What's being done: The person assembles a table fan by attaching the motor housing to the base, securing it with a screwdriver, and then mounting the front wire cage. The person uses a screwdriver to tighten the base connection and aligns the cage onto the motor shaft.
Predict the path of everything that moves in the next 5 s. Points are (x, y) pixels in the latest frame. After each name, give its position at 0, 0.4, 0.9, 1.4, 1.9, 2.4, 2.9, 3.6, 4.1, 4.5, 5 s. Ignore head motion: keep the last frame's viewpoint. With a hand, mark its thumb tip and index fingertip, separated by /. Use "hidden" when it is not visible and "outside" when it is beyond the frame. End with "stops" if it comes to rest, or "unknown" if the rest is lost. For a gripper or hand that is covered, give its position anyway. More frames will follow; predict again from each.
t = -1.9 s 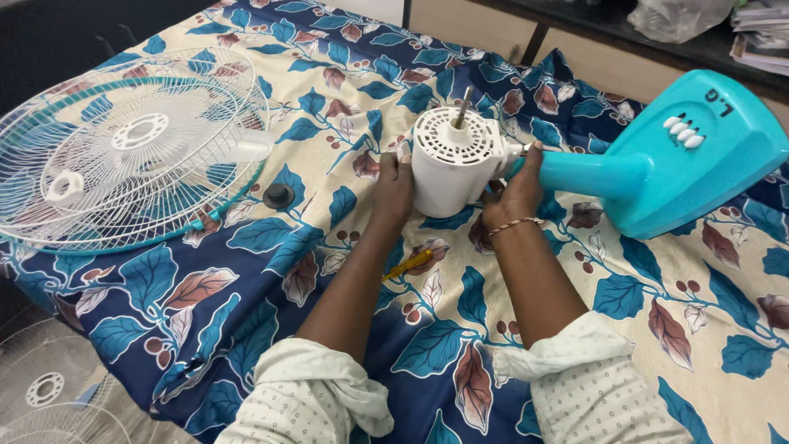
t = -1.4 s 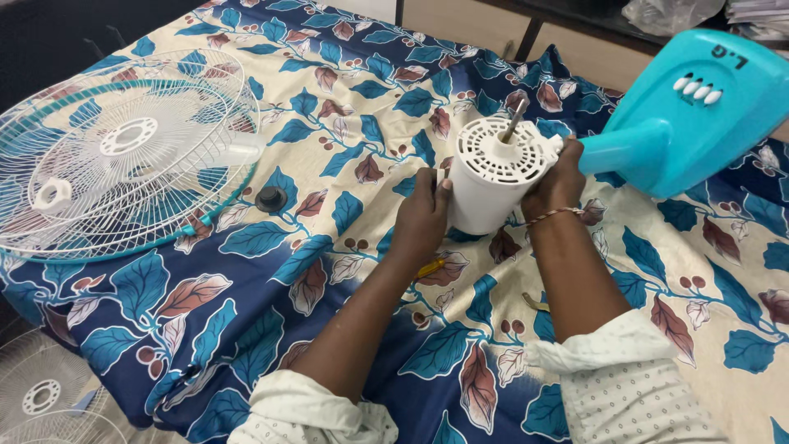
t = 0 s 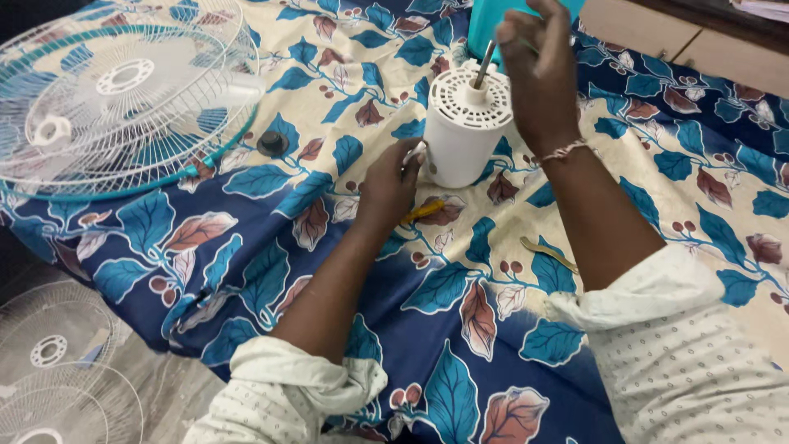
turquoise table fan body with white motor housing: (469, 123) (460, 133) (461, 136) (463, 132) (458, 135) stops
small white oscillation knob: (415, 153) (409, 181) (428, 177) (429, 172) (428, 176) (427, 176) (429, 171) (430, 176) (434, 175) (429, 177) (424, 180)
left hand: (421, 157)/(419, 139) (420, 179)/(404, 168) (423, 193)/(425, 166) (423, 188)/(428, 174) (425, 183)/(428, 173) (428, 181)/(421, 183) (424, 182)/(423, 179) (441, 178)/(430, 157) (438, 174)/(427, 179) (418, 193)/(409, 181) (424, 191)/(417, 174)
right hand: (511, 35)/(531, 8) (473, 68)/(471, 66) (475, 62)/(473, 66) (477, 63)/(473, 69) (474, 65)/(472, 70) (471, 64)/(472, 67) stops

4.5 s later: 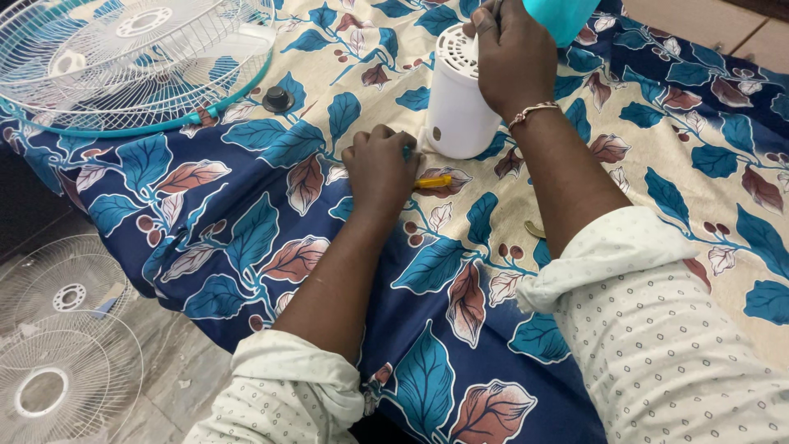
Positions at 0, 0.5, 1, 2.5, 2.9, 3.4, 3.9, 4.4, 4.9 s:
left hand: (418, 157)/(411, 145) (423, 154)/(418, 136) (417, 145)/(416, 133) (433, 136)/(433, 129) (426, 143)/(431, 130) (428, 128)/(425, 128) (424, 129)/(414, 121) (425, 141)/(418, 136) (432, 128)/(419, 144)
right hand: (482, 11)/(483, 20) (482, 12)/(482, 15) (482, 9)/(482, 18) (482, 13)/(482, 23) (485, 13)/(484, 20) (477, 12)/(476, 27) (483, 22)/(473, 33) (482, 17)/(475, 31) (482, 11)/(474, 26)

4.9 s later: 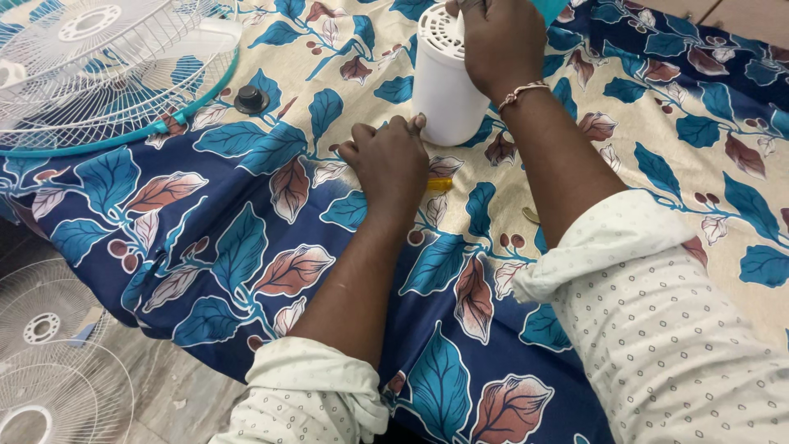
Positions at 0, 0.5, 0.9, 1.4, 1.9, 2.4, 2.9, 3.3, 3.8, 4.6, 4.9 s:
left hand: (420, 120)/(407, 137) (415, 136)/(408, 132) (415, 122)/(407, 138) (416, 138)/(404, 129) (414, 113)/(400, 132) (409, 131)/(403, 123) (417, 115)/(404, 131) (420, 134)/(408, 121) (420, 116)/(407, 132) (427, 113)/(401, 121) (420, 118)/(404, 126)
right hand: outside/(458, 6) outside outside outside/(461, 3) outside/(460, 3) outside/(458, 8) outside/(461, 2) outside outside/(460, 2) outside outside

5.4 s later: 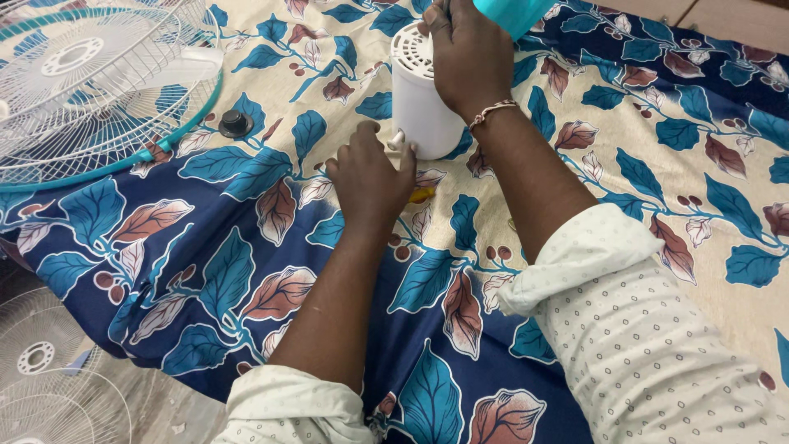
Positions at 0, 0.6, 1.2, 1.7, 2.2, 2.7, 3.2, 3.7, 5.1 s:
left hand: (410, 144)/(378, 132) (395, 127)/(384, 142) (395, 144)/(386, 146) (398, 133)/(389, 153) (401, 132)/(389, 149) (401, 137)/(388, 148) (399, 134)/(388, 150) (403, 152)/(386, 143) (402, 140)/(395, 149)

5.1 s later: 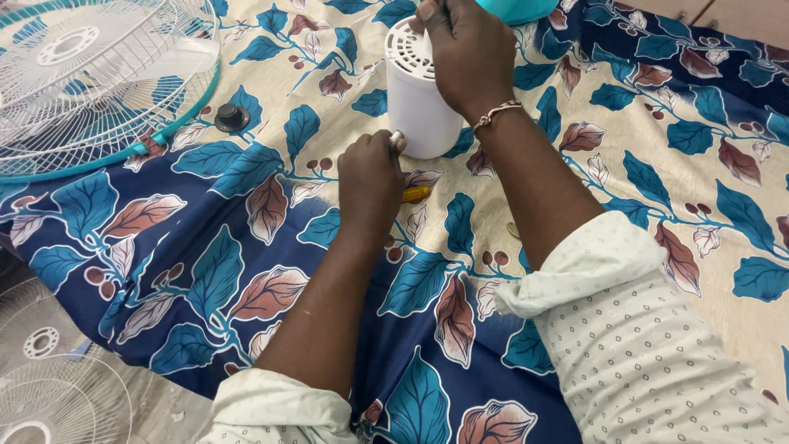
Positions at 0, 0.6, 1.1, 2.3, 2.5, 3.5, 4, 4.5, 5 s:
left hand: (400, 139)/(393, 148) (410, 136)/(384, 143) (403, 135)/(391, 159) (407, 146)/(387, 143) (403, 137)/(387, 159) (393, 126)/(380, 142) (395, 141)/(381, 146) (388, 125)/(392, 154) (400, 136)/(389, 145)

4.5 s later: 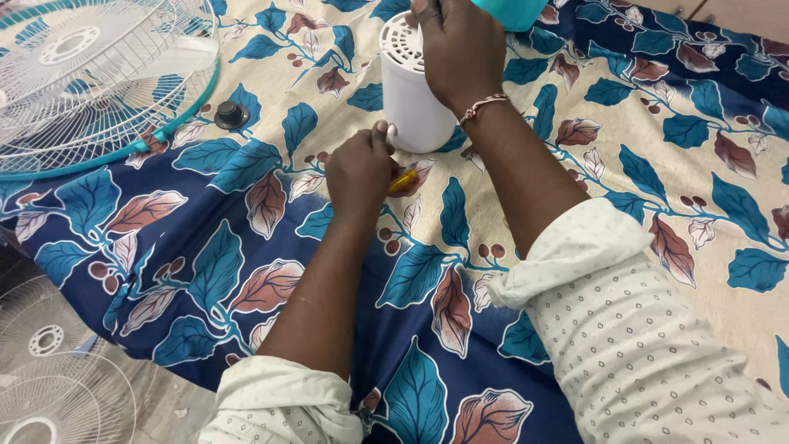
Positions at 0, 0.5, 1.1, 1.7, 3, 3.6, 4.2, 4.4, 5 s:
left hand: (382, 121)/(387, 150) (395, 132)/(384, 141) (386, 119)/(380, 155) (383, 137)/(378, 137) (401, 134)/(364, 125) (384, 121)/(374, 146) (388, 129)/(382, 128) (389, 127)/(386, 131) (402, 130)/(370, 118)
right hand: outside/(421, 16) outside/(424, 10) outside/(420, 15) outside/(420, 11) outside/(424, 12) outside/(420, 11) outside/(427, 5) stops

